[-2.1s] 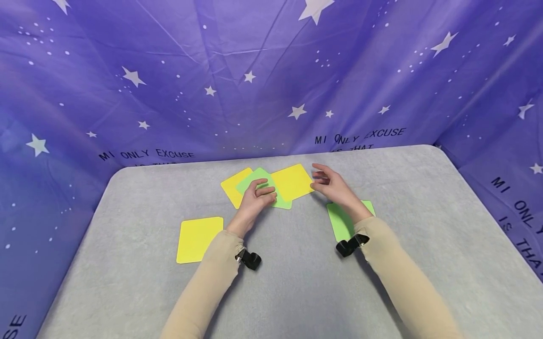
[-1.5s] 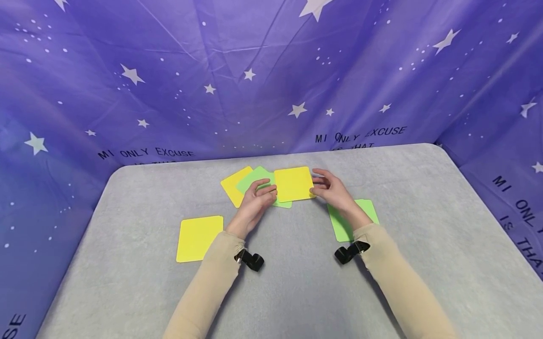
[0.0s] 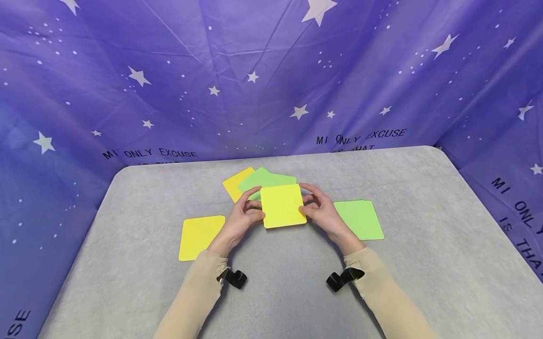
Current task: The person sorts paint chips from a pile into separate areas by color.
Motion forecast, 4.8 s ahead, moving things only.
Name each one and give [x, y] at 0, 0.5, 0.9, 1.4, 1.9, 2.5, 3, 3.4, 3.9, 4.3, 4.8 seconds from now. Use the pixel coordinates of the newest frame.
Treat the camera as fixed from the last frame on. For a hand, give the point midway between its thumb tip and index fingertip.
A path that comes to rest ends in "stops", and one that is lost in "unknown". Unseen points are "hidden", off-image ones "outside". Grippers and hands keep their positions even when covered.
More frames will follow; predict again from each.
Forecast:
yellow paint chip: [283, 205] [264, 207] [250, 212] [235, 221] [214, 227] [196, 235] [194, 240] stops
left hand: [266, 201] [248, 204] [234, 209] [220, 219] [203, 225] [187, 229] [175, 230] [183, 225] [198, 223] [218, 217] [251, 198]
right hand: [304, 197] [287, 200] [274, 206] [258, 216] [241, 222] [228, 230] [224, 231] [236, 224] [256, 212] [280, 199] [296, 195]

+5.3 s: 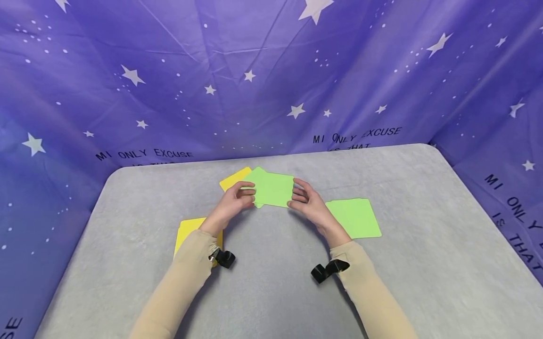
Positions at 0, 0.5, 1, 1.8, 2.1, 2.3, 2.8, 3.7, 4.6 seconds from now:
green paint chip: [274, 189] [276, 190] [281, 198] [303, 204] [311, 204] [317, 205] [335, 208] [356, 223] [357, 221]
left hand: [257, 192] [258, 193] [264, 199] [285, 202] [293, 202] [298, 202] [315, 204] [332, 218] [292, 205]
right hand: [296, 191] [299, 190] [304, 196] [324, 199] [332, 200] [338, 200] [355, 204] [377, 216] [357, 209]

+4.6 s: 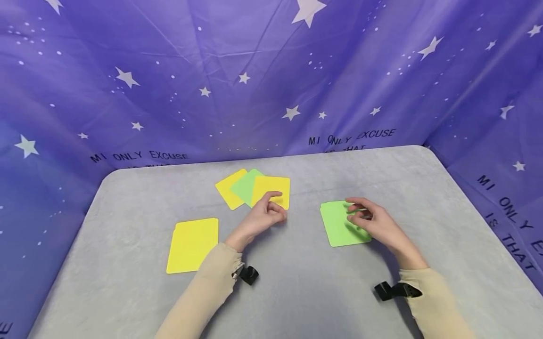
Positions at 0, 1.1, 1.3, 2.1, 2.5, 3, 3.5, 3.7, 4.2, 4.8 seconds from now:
yellow paint chip: [271, 189] [271, 189] [270, 192] [276, 198] [277, 202] [268, 205] [252, 209] [246, 212] [232, 220] [205, 228]
left hand: [288, 206] [253, 189] [254, 190] [256, 197] [259, 199] [252, 203] [237, 207] [231, 209] [217, 216] [195, 225]
right hand: [352, 209] [300, 194] [297, 191] [301, 193] [300, 196] [291, 198] [278, 203] [272, 207] [259, 215] [235, 222]

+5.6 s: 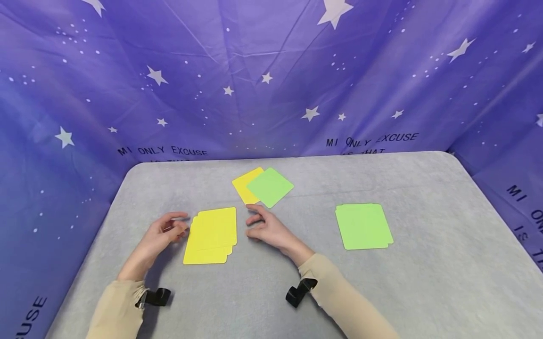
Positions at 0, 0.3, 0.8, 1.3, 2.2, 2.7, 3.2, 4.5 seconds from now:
green paint chip: [271, 187] [271, 187] [271, 187] [271, 188] [277, 190] [287, 196] [306, 205] [357, 214]
left hand: [189, 221] [199, 215] [227, 204] [248, 202] [257, 198] [265, 200] [285, 202] [336, 209]
right hand: [248, 220] [257, 215] [277, 199] [290, 184] [298, 184] [307, 196] [326, 202] [379, 212]

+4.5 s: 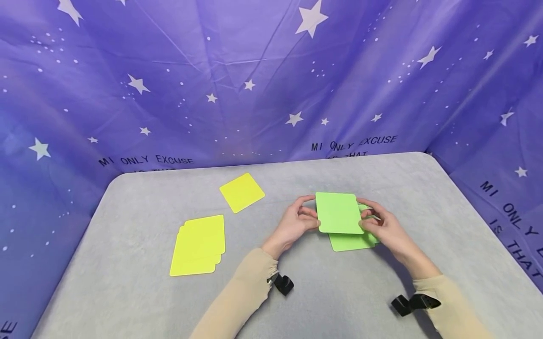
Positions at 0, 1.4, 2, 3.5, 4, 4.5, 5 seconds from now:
green paint chip: [339, 213] [358, 225] stops
left hand: [323, 211] [308, 223] [272, 212] [223, 201] [227, 200] [231, 199] [233, 199]
right hand: [363, 212] [380, 214] [346, 204] [268, 183] [267, 183] [271, 190] [273, 190]

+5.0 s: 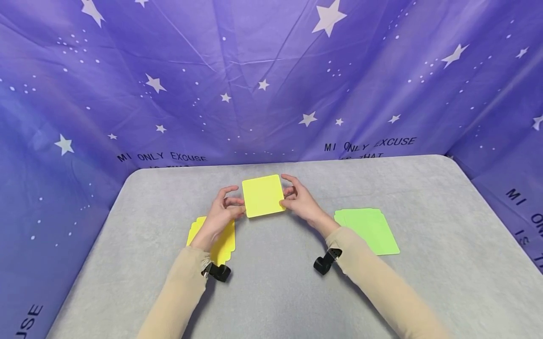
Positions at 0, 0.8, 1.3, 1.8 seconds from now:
yellow paint chip: [264, 196] [254, 211] [237, 225] [219, 236]
left hand: [244, 198] [236, 210] [219, 223] [202, 235]
right hand: [285, 190] [276, 206] [261, 220] [243, 230]

